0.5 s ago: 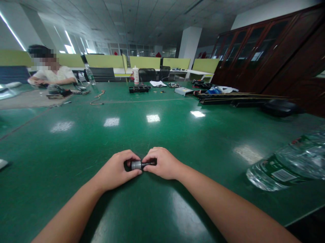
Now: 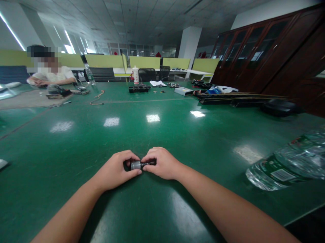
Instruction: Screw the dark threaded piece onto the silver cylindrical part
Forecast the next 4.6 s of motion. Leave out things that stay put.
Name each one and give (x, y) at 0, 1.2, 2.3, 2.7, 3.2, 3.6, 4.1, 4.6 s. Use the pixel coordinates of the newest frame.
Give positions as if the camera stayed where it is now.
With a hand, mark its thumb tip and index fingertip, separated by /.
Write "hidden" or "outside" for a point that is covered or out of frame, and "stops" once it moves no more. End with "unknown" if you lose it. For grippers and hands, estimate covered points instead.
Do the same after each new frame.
silver cylindrical part with dark end and stem: (135, 165) (134, 166) (129, 164) (128, 162) (128, 162) (134, 165) stops
dark threaded piece: (149, 163) (149, 164) (150, 161) (157, 156) (155, 158) (149, 162) stops
left hand: (140, 171)/(140, 165) (139, 171)/(138, 166) (135, 169)/(134, 164) (133, 167)/(132, 162) (133, 167)/(132, 162) (140, 171)/(139, 165) stops
right hand: (143, 169)/(140, 164) (145, 169)/(142, 166) (147, 166)/(145, 164) (153, 159)/(150, 157) (150, 163)/(148, 160) (144, 167)/(140, 163) stops

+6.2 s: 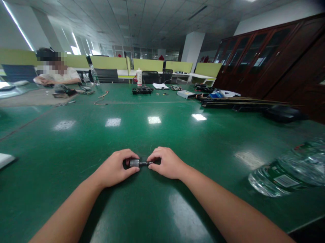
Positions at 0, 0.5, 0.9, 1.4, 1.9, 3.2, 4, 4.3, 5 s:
dark threaded piece: (153, 162) (156, 160) (159, 157) (156, 159) (149, 161) stops
left hand: (139, 168)/(140, 162) (137, 167)/(138, 162) (136, 165)/(136, 160) (136, 166)/(137, 161) (137, 168)/(139, 161) (137, 169)/(136, 163) (138, 166)/(136, 160) (140, 167)/(137, 162) (134, 167)/(131, 163)
right hand: (149, 167)/(147, 164) (152, 163)/(150, 161) (155, 160)/(152, 158) (151, 163)/(149, 160) (144, 165)/(142, 161) stops

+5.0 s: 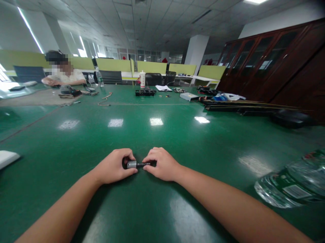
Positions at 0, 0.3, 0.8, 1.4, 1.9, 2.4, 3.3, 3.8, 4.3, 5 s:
dark threaded piece: (149, 163) (150, 162) (157, 155) (150, 161) (149, 164) (149, 164) (149, 164) (149, 164) (151, 162) (156, 158)
right hand: (144, 168)/(142, 165) (145, 167)/(143, 164) (152, 158)/(150, 156) (145, 167)/(142, 162) (144, 168)/(141, 165) (143, 170)/(140, 165) (144, 169)/(141, 167) (144, 170)/(143, 166) (147, 165)/(145, 163) (151, 161)/(150, 159)

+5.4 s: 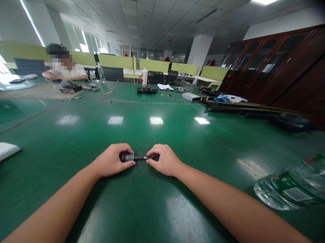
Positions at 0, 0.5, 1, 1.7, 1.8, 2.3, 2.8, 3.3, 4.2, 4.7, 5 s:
silver cylindrical part with dark end and stem: (129, 157) (133, 160) (134, 161) (134, 162) (134, 162) (133, 162) (132, 161) (129, 159) (133, 161) stops
left hand: (135, 163)/(133, 158) (138, 165)/(137, 161) (138, 168)/(139, 162) (138, 169)/(137, 163) (137, 169)/(136, 163) (136, 169)/(135, 163) (135, 167)/(134, 162) (133, 164)/(131, 160) (136, 168)/(136, 161) (138, 166)/(138, 161) (139, 168)/(139, 163)
right hand: (148, 161)/(146, 158) (145, 164)/(141, 159) (144, 166)/(141, 162) (143, 168)/(142, 163) (143, 168)/(142, 163) (143, 167)/(143, 163) (146, 165)/(145, 162) (152, 158)/(151, 156) (145, 164)/(141, 157) (144, 166)/(141, 161) (143, 167)/(141, 163)

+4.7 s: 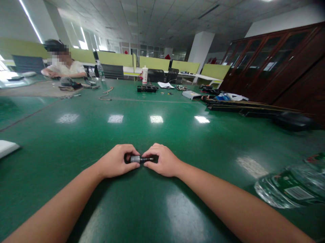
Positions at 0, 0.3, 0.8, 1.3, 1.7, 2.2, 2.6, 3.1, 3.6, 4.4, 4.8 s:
dark threaded piece: (150, 159) (151, 159) (150, 159) (150, 160) (151, 159) (151, 158) (153, 157) (158, 153) (155, 157) (150, 160) (150, 160)
left hand: (139, 165)/(139, 160) (140, 166)/(140, 161) (140, 166)/(139, 161) (138, 165)/(138, 162) (139, 166)/(139, 161) (138, 164)/(137, 159) (137, 161)/(137, 157) (134, 159)/(134, 156) (134, 160)/(135, 155) (140, 165)/(140, 159) (140, 166)/(138, 161)
right hand: (145, 165)/(142, 159) (144, 165)/(142, 161) (144, 165)/(143, 161) (145, 165)/(143, 161) (146, 165)/(144, 161) (146, 163)/(146, 160) (148, 161)/(149, 159) (152, 157)/(152, 155) (149, 162)/(149, 159) (144, 164)/(143, 161) (145, 164)/(142, 160)

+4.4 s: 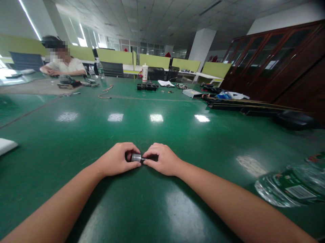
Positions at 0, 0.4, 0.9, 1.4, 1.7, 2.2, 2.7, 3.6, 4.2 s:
silver cylindrical part with dark end and stem: (136, 157) (136, 158) (136, 157) (135, 157) (135, 157) (132, 155) (129, 152) (134, 158) (137, 157)
dark threaded piece: (150, 158) (150, 158) (150, 158) (150, 158) (150, 156) (152, 156) (157, 151) (152, 155) (151, 156)
left hand: (140, 163)/(139, 158) (140, 165)/(138, 160) (140, 164)/(138, 159) (140, 164)/(137, 159) (139, 163)/(135, 159) (137, 161)/(134, 156) (135, 157)/(130, 154) (137, 163)/(134, 158) (142, 165)/(139, 158)
right hand: (144, 162)/(142, 160) (145, 163)/(142, 158) (144, 163)/(142, 159) (145, 162)/(143, 160) (145, 161)/(145, 158) (147, 159)/(146, 157) (152, 154)/(152, 153) (148, 159)/(146, 155) (145, 161)/(143, 157)

